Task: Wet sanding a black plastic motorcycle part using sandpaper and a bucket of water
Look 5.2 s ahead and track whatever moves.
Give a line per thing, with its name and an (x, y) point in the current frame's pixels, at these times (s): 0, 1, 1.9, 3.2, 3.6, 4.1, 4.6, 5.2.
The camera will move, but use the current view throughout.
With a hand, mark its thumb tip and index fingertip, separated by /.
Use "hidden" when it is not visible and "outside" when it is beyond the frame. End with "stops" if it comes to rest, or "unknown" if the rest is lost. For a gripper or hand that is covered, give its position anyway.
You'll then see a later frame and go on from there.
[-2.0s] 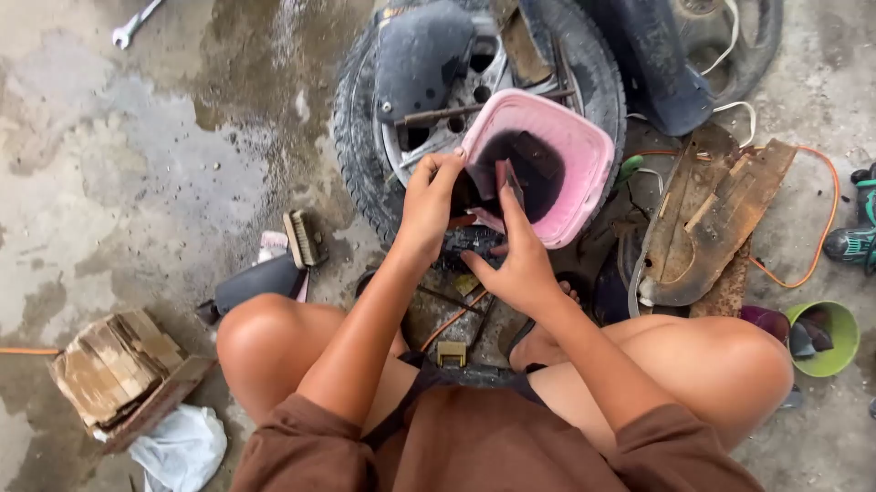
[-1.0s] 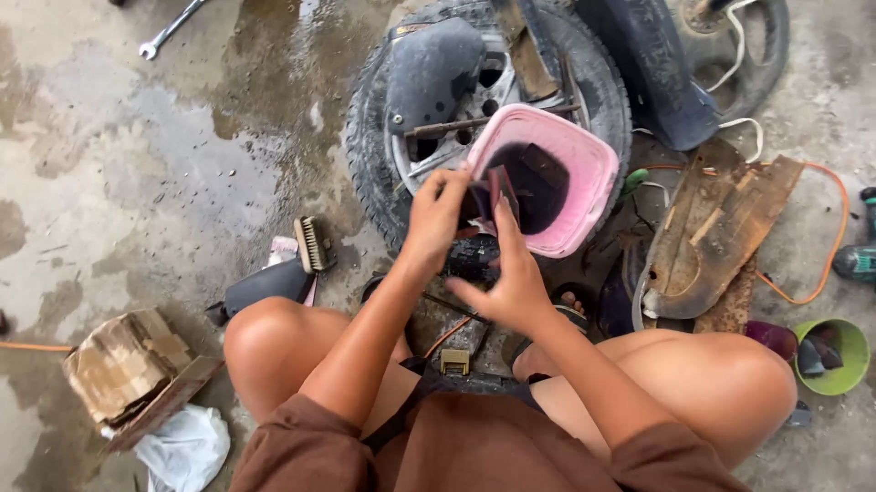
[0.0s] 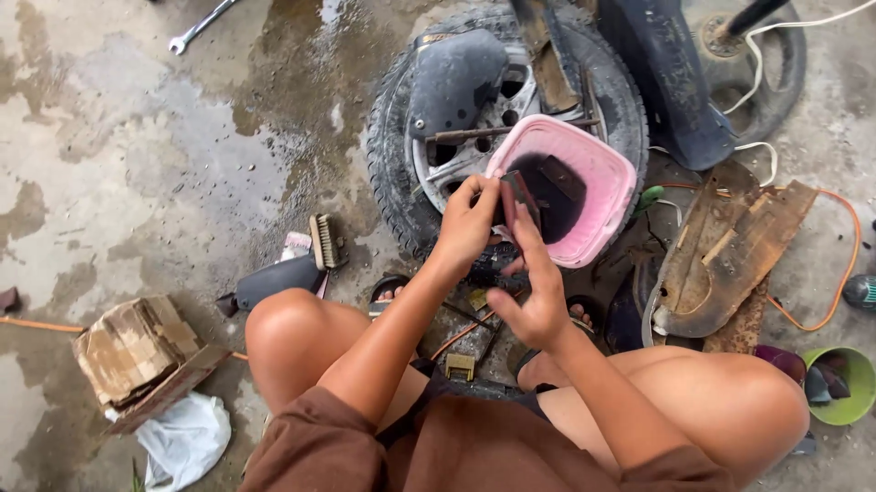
folded maroon sandpaper: (517, 198) (530, 196) (537, 202) (537, 204) (529, 198) stops
left hand: (497, 177)/(503, 200) (517, 179)/(507, 189) (499, 167)/(498, 185) (496, 172)/(497, 191) (506, 177)/(507, 193) stops
right hand: (481, 294)/(514, 213) (478, 296)/(527, 201) (478, 253)/(530, 188) (468, 286)/(533, 197) (462, 295)/(529, 198) (503, 288)/(530, 211) (498, 281)/(529, 210) (486, 295)/(534, 213)

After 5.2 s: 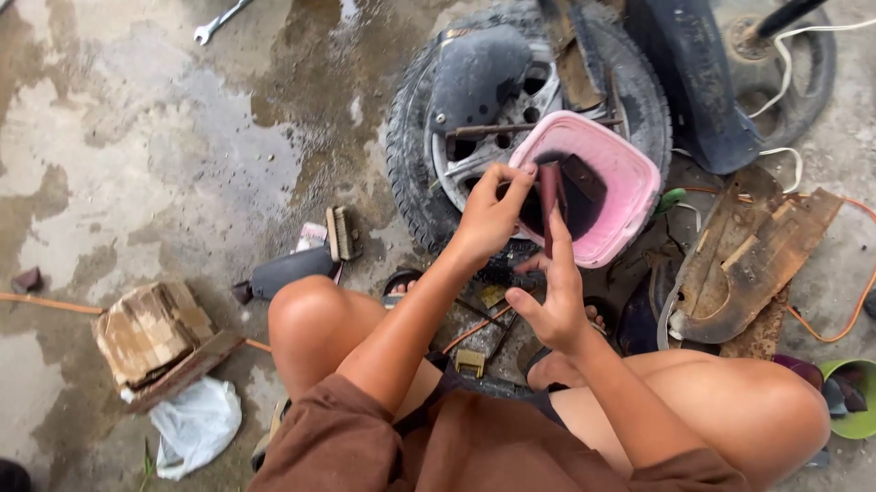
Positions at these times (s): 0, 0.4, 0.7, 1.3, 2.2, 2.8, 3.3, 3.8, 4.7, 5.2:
left hand: (530, 168)/(529, 186) (523, 163)/(525, 184) (528, 163)/(528, 182) (527, 159)/(528, 178) (517, 158)/(518, 178) (519, 164)/(520, 181) (517, 156)/(520, 178) (532, 166)/(531, 185) (518, 159)/(523, 185) (517, 158)/(522, 186)
right hand: (508, 289)/(558, 209) (512, 256)/(554, 189) (520, 270)/(555, 196) (496, 280)/(552, 194) (487, 266)/(547, 191) (520, 262)/(550, 199) (492, 264)/(551, 192) (483, 276)/(556, 194) (499, 277)/(554, 193) (497, 273)/(556, 195)

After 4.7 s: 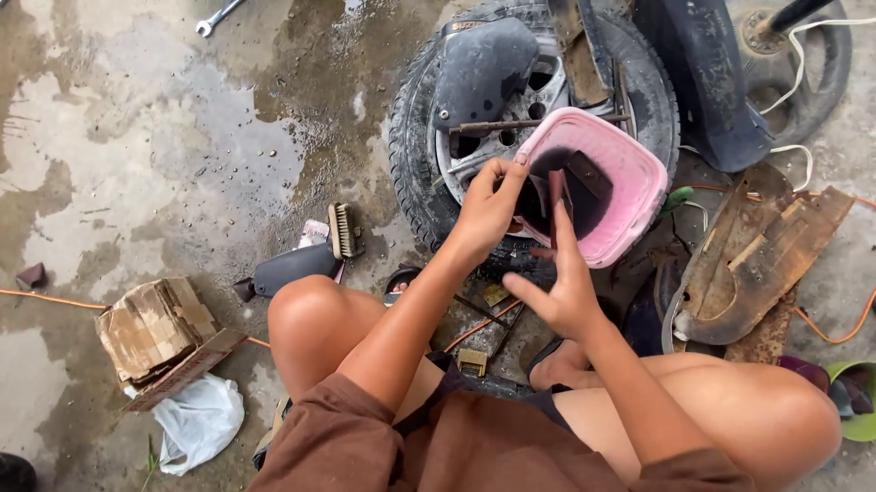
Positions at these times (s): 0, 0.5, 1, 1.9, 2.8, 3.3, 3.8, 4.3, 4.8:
folded maroon sandpaper: (558, 193) (561, 193) (569, 199) (558, 192) (570, 206) (565, 198) (566, 202) (553, 194) (559, 195)
right hand: (500, 278)/(558, 193) (498, 274)/(559, 195) (489, 289)/(565, 204) (490, 295)/(559, 204) (495, 274)/(562, 192) (495, 279)/(562, 199) (483, 273)/(563, 190) (485, 291)/(545, 213) (503, 296)/(562, 205)

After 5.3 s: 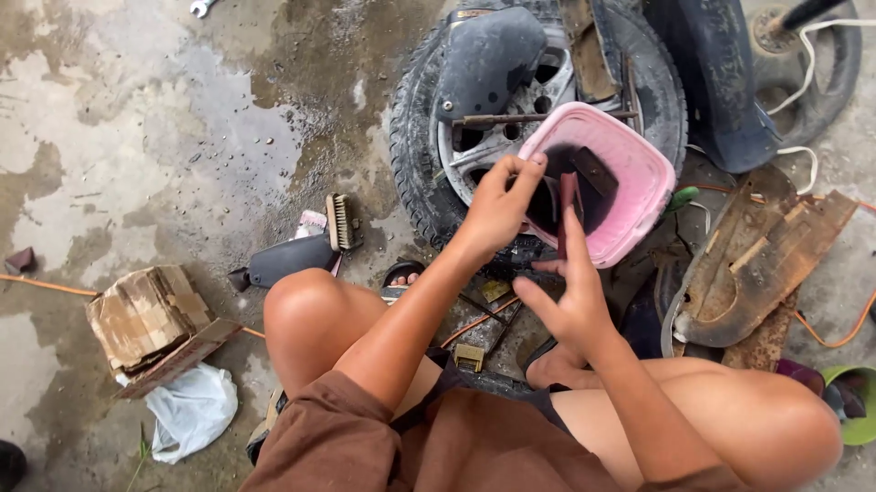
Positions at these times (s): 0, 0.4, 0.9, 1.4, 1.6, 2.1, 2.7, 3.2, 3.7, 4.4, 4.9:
black plastic motorcycle part: (543, 202) (541, 201) (540, 199) (542, 204) (538, 197) (541, 200) (534, 201) (537, 201) (533, 197) (548, 213) (531, 189)
folded maroon sandpaper: (569, 198) (566, 190) (564, 190) (571, 196) (568, 195) (573, 199) (564, 195) (567, 195) (564, 192) (598, 187) (575, 218)
left hand: (539, 161)/(539, 183) (538, 158)/(538, 180) (541, 157)/(540, 180) (543, 161)/(543, 185) (536, 155)/(534, 178) (537, 158)/(534, 188) (535, 164)/(531, 186) (539, 164)/(536, 186) (533, 157)/(530, 185) (501, 195)/(503, 185) (522, 180)/(501, 173)
right hand: (511, 281)/(567, 203) (502, 281)/(566, 198) (501, 281)/(568, 200) (503, 292)/(569, 201) (509, 298)/(565, 209) (510, 278)/(570, 195) (508, 292)/(564, 209) (519, 296)/(570, 210) (507, 295)/(563, 208) (559, 265)/(603, 198) (573, 223)/(574, 199)

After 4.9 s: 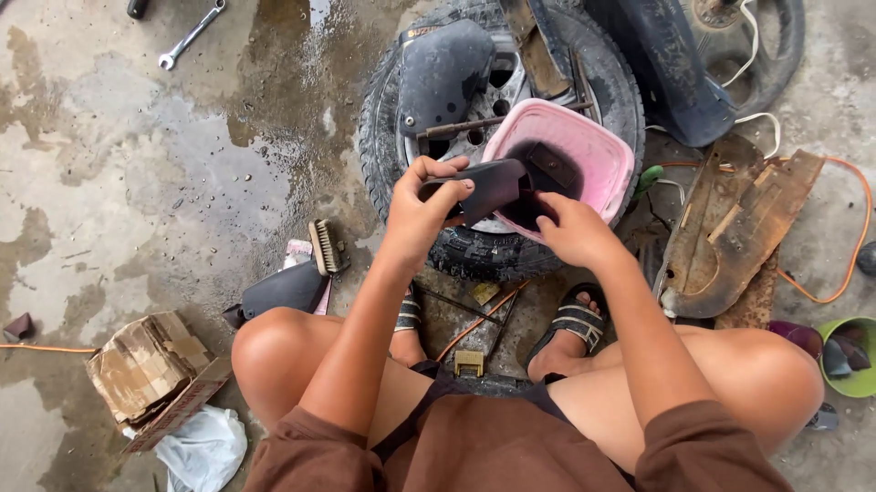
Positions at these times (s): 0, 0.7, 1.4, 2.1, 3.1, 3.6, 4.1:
black plastic motorcycle part: (485, 190) (478, 194) (509, 193) stops
folded maroon sandpaper: (542, 212) (556, 212) (532, 186) (536, 178) (542, 179) (547, 186) (544, 187)
left hand: (473, 183)/(455, 179) (473, 182)/(460, 181) (521, 160)/(506, 168) (524, 161)/(509, 172) (520, 162)/(507, 173) stops
right hand: (540, 217)/(539, 194) (557, 235)/(555, 200) (534, 236)/(523, 196) (535, 236)/(523, 193) (545, 228)/(537, 187) stops

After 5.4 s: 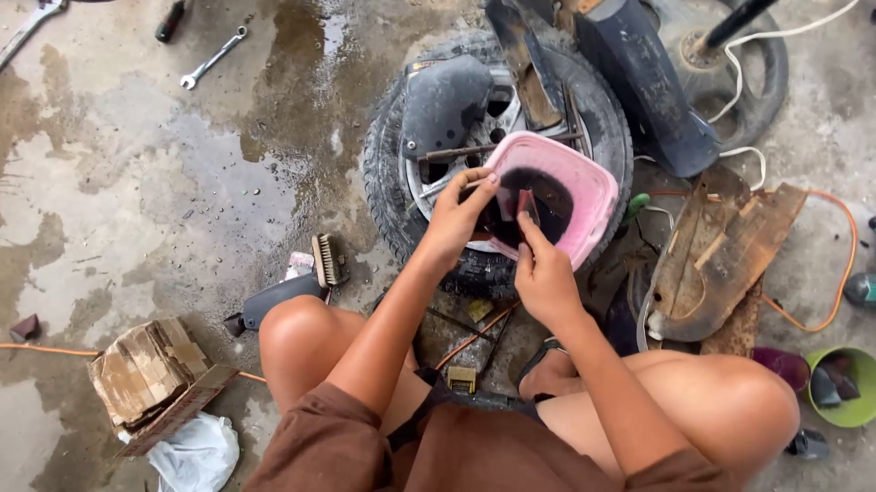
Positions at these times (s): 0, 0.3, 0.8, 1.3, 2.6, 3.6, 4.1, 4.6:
right hand: (527, 246)/(521, 212) (528, 244)/(522, 212) (522, 247)/(519, 215) (518, 249)/(512, 217) (517, 247)/(513, 215) (500, 268)/(512, 218) (488, 268)/(515, 211) (479, 278)/(512, 212)

